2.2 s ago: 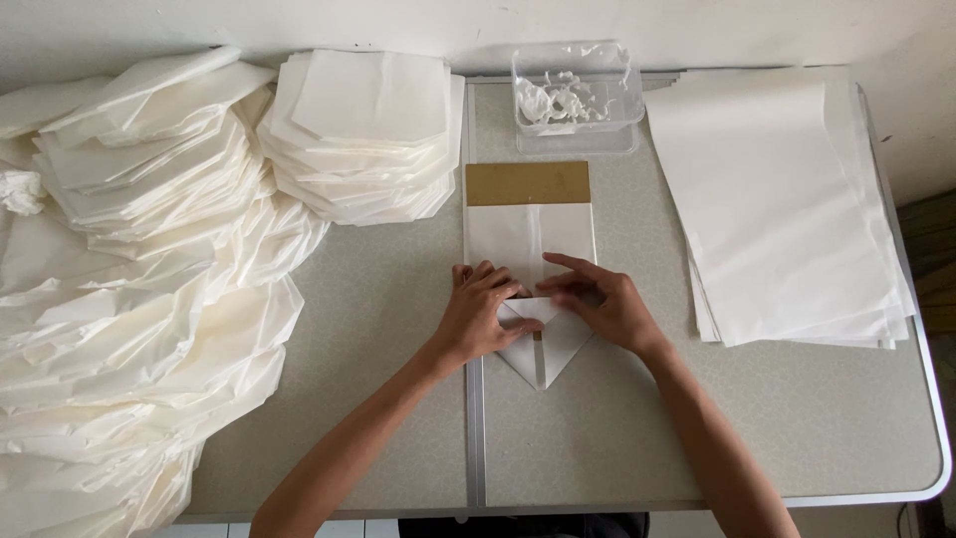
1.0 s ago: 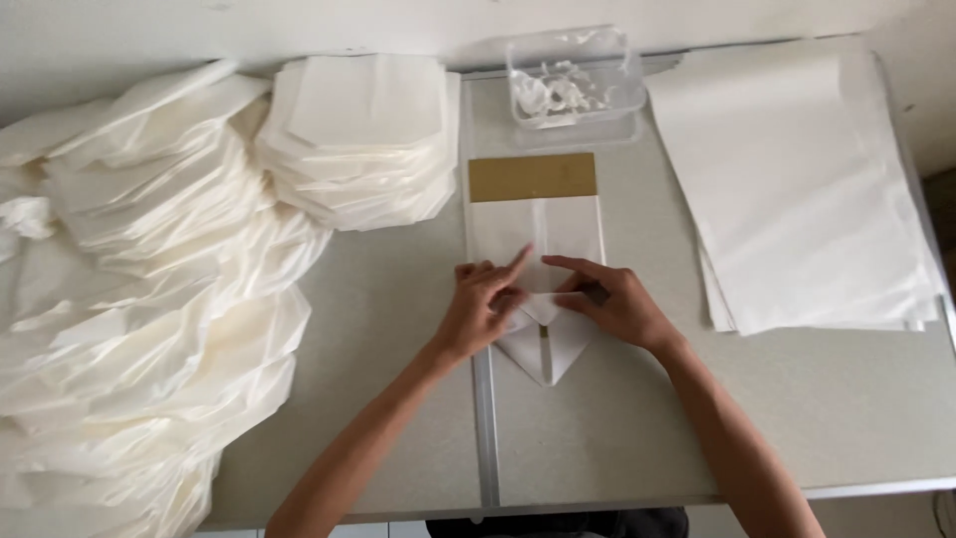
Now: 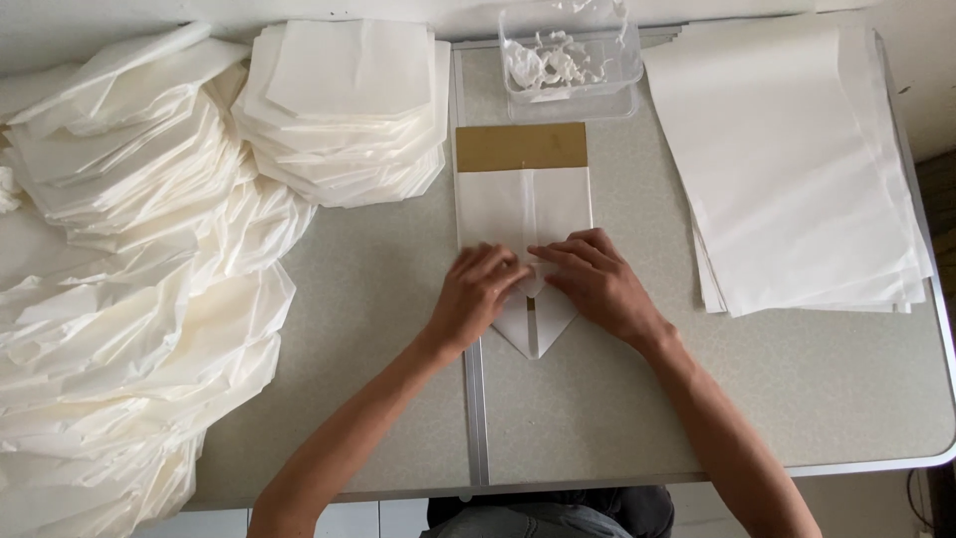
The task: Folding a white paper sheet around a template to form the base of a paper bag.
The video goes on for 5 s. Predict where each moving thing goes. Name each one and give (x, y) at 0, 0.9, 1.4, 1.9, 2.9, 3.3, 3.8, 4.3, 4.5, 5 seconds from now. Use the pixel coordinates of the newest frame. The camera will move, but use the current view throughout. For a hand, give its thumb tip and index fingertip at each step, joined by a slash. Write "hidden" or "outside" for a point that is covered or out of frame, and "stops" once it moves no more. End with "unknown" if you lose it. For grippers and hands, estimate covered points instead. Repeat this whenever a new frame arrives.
left hand: (515, 285)/(525, 275) (520, 284)/(522, 281) (517, 284)/(517, 282) (545, 368)/(544, 337) (508, 337)/(505, 319) (499, 307)/(497, 298) (509, 321)/(500, 285) (527, 338)/(504, 285) (527, 344)/(505, 282) (514, 332)/(503, 284)
right hand: (550, 273)/(531, 248) (496, 308)/(503, 232) (513, 377)/(499, 304) (559, 330)/(525, 269) (555, 325)/(526, 266) (558, 347)/(526, 290) (554, 327)/(527, 274) (550, 318)/(552, 253) (513, 327)/(530, 250) (525, 332)/(532, 249)

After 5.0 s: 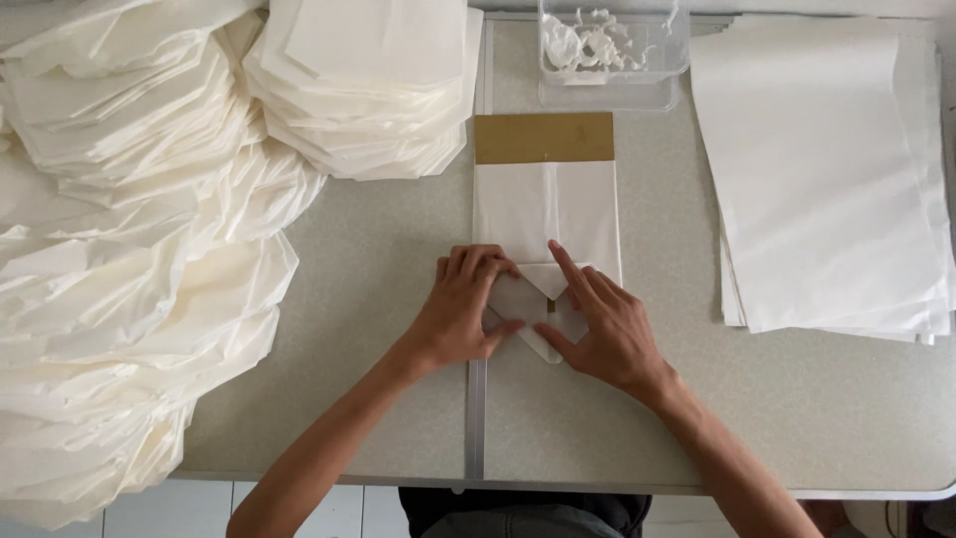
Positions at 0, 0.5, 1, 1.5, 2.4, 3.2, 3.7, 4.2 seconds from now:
left hand: (522, 327)/(515, 276) (517, 326)/(519, 285) (558, 360)/(551, 343) (554, 355)/(544, 353) (524, 335)/(513, 321) (522, 321)/(509, 318) (515, 311)/(511, 308) (522, 308)/(501, 311)
right hand: (534, 328)/(551, 242) (547, 328)/(552, 248) (578, 321)/(562, 269) (591, 322)/(565, 271) (561, 319)/(555, 277) (560, 314)/(549, 276) (561, 307)/(557, 270) (563, 298)/(558, 259)

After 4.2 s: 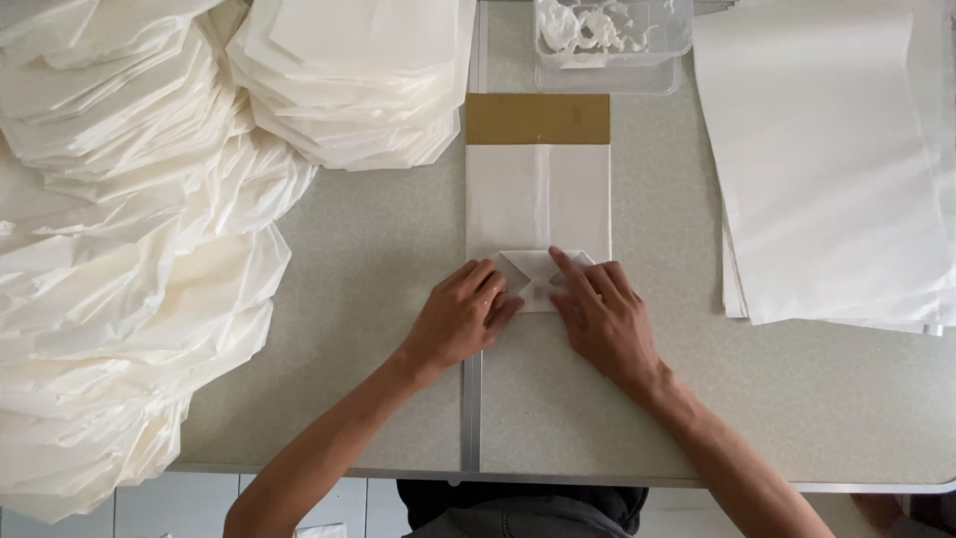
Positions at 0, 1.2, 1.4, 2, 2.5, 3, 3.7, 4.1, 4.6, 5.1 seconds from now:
left hand: (517, 303)/(496, 306) (505, 311)/(508, 292) (501, 316)/(506, 299) (517, 333)/(512, 314) (510, 311)/(504, 305) (529, 306)/(507, 298) (520, 298)/(526, 290) (532, 298)/(531, 268) (531, 294)/(536, 284) (533, 294)/(535, 284)
right hand: (558, 293)/(553, 254) (562, 313)/(566, 251) (569, 313)/(564, 257) (589, 319)/(568, 273) (565, 307)/(551, 268) (539, 299)/(565, 239) (549, 293)/(566, 234) (545, 293)/(564, 231) (548, 296)/(546, 241) (548, 293)/(543, 238)

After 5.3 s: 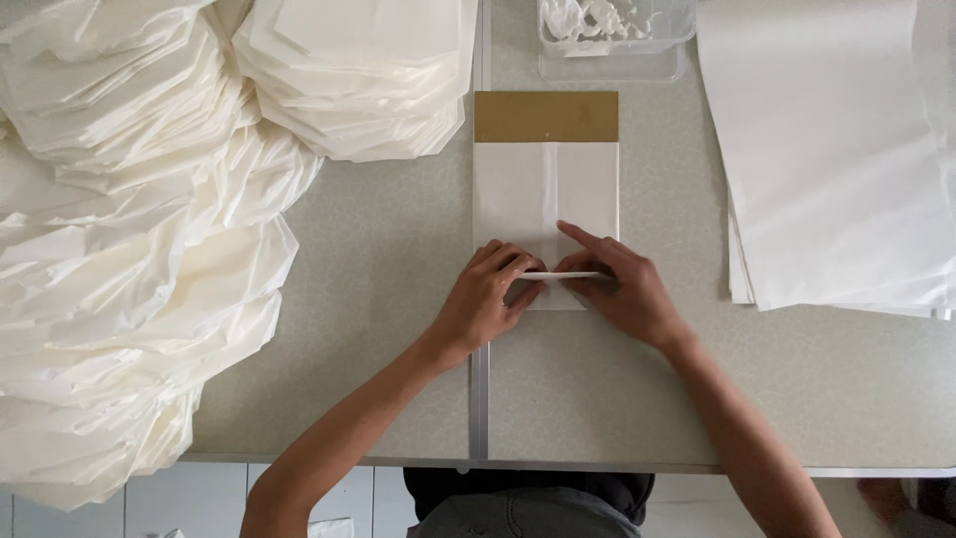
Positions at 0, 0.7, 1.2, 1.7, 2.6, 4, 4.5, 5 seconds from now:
left hand: (542, 283)/(543, 271) (540, 283)/(542, 273) (540, 286)/(540, 273) (524, 302)/(541, 265) (531, 291)/(539, 258) (537, 351)/(537, 276) (527, 333)/(537, 277) (531, 335)/(542, 272)
right hand: (568, 285)/(562, 225) (596, 308)/(573, 221) (575, 316)/(564, 227) (555, 293)/(552, 229) (588, 123)/(591, 68) (546, 330)/(535, 306) (562, 330)/(543, 332) (561, 312)/(583, 337)

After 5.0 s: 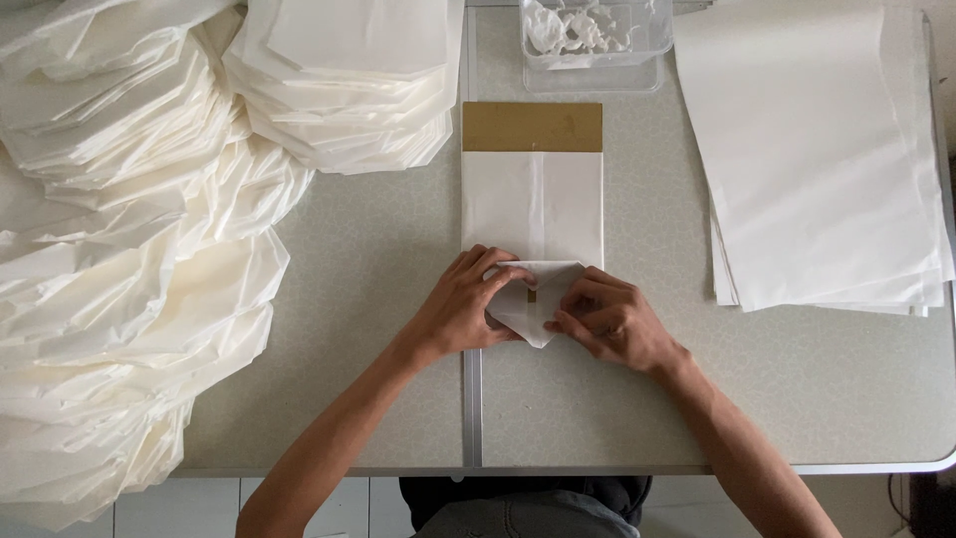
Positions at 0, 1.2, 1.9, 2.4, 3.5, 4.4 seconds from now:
left hand: (523, 341)/(531, 278) (521, 338)/(527, 281) (522, 342)/(528, 280) (522, 340)/(529, 279) (521, 289)/(529, 241) (525, 304)/(529, 248)
right hand: (551, 318)/(573, 342) (576, 333)/(547, 317) (571, 353)/(561, 329) (560, 343)/(570, 333) (546, 287)/(564, 237) (538, 301)/(573, 213)

